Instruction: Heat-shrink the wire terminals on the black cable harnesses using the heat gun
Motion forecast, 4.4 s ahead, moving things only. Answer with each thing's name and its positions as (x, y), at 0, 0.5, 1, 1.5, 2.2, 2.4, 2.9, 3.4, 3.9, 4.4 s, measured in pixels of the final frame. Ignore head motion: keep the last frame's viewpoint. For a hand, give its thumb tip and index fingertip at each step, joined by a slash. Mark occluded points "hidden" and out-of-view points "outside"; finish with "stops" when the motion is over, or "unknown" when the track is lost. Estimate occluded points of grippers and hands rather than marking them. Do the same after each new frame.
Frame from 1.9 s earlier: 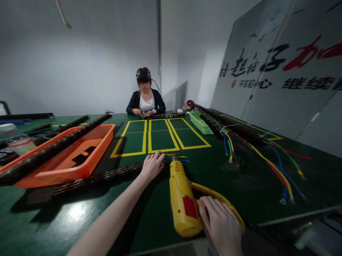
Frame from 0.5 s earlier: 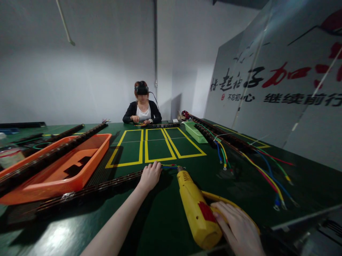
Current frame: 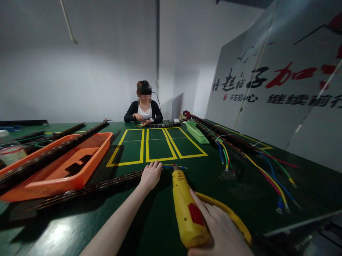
yellow heat gun: (188, 208) (174, 211) (193, 208) (195, 209) (168, 213) (173, 212) (196, 207) (183, 209) (165, 213) (188, 210)
right hand: outside/(192, 191) outside/(178, 194) outside/(198, 191) outside/(202, 193) outside/(173, 195) outside/(176, 196) (197, 250)/(204, 190) outside/(189, 193) outside/(171, 196) outside/(193, 193)

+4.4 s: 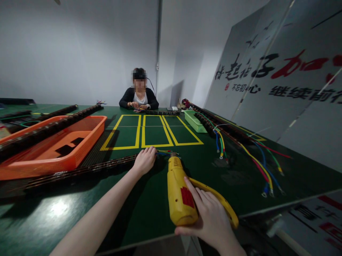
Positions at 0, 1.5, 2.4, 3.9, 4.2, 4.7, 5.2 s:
yellow heat gun: (181, 192) (173, 192) (161, 192) (174, 190) (163, 192) (168, 191) (181, 189)
right hand: (175, 235)/(187, 177) (165, 236)/(178, 177) (151, 239)/(168, 178) (163, 231)/(182, 179) (151, 236)/(170, 179) (158, 236)/(174, 178) (173, 228)/(189, 178)

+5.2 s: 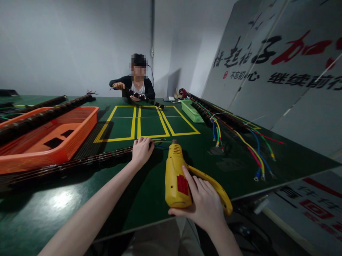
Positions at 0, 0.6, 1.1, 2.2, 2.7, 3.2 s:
yellow heat gun: (177, 177) (160, 178) (167, 177) (157, 178) (168, 177) (176, 175)
right hand: (169, 214)/(185, 167) (150, 220)/(168, 166) (158, 218)/(174, 165) (145, 218)/(164, 166) (159, 216)/(175, 165) (167, 209)/(184, 165)

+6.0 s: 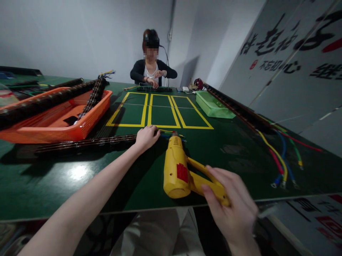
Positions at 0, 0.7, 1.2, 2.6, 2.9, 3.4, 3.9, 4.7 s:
yellow heat gun: (177, 168) (162, 169) (146, 170) (172, 167) (160, 168) (164, 169) (179, 167) (157, 171)
left hand: (159, 131)/(157, 132) (158, 123)/(158, 130) (154, 119)/(158, 128) (158, 132)/(161, 130) (156, 127)/(159, 126) (156, 130)/(158, 128) (156, 131)/(159, 128) (152, 131)/(158, 129)
right hand: (200, 184)/(202, 168) (156, 204)/(175, 167) (158, 186)/(161, 171) (167, 200)/(186, 170) (153, 204)/(174, 170) (159, 205)/(178, 171) (174, 199)/(193, 171) (152, 209)/(172, 172)

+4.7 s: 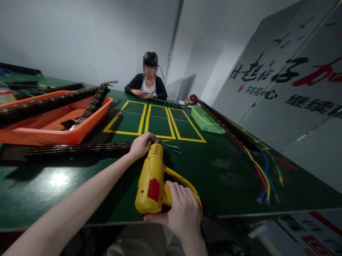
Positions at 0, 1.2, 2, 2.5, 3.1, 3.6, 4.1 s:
yellow heat gun: (151, 180) (181, 179) (181, 183) (181, 182) stops
black cable harness with colored wires: (91, 149) (96, 146) (166, 136) (229, 122) (217, 120) (228, 102) (210, 119)
left hand: (149, 140)/(154, 138) (162, 143)/(163, 132) (179, 184)/(193, 181) (175, 176)/(190, 169) (179, 179)/(190, 170) stops
right hand: (143, 220)/(166, 182) (190, 202)/(197, 180) (218, 137)/(220, 116) (269, 124)/(289, 97) (235, 119)/(251, 116) (246, 101)/(265, 90) (217, 124)/(222, 120)

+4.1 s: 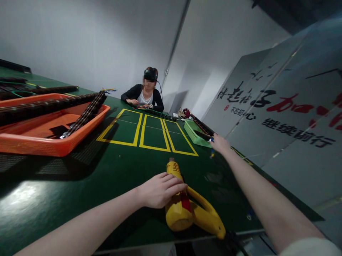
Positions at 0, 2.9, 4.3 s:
yellow heat gun: (178, 198) (195, 208) (164, 209)
black cable harness with colored wires: (87, 114) (107, 160) (104, 162)
left hand: (176, 197)/(187, 187) (92, 161)/(106, 153) (173, 148)/(169, 150)
right hand: (209, 140)/(214, 137) (199, 245)/(210, 204) outside/(168, 193)

